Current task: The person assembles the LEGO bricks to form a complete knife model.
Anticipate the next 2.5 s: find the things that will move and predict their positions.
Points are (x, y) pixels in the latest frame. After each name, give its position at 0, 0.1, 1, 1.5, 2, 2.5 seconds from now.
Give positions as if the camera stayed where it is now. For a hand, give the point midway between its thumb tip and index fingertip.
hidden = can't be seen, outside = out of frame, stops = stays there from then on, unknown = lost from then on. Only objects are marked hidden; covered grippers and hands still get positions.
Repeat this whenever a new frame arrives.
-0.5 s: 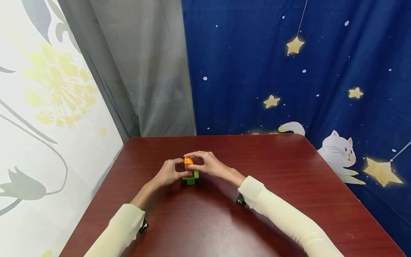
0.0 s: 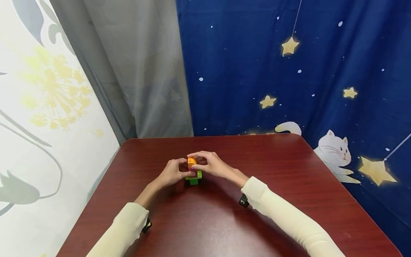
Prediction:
multicolored LEGO knife model: (193, 172) (195, 172) (214, 170) stops
left hand: (190, 170) (192, 170) (210, 167) stops
right hand: (186, 162) (188, 162) (207, 158) (212, 159) stops

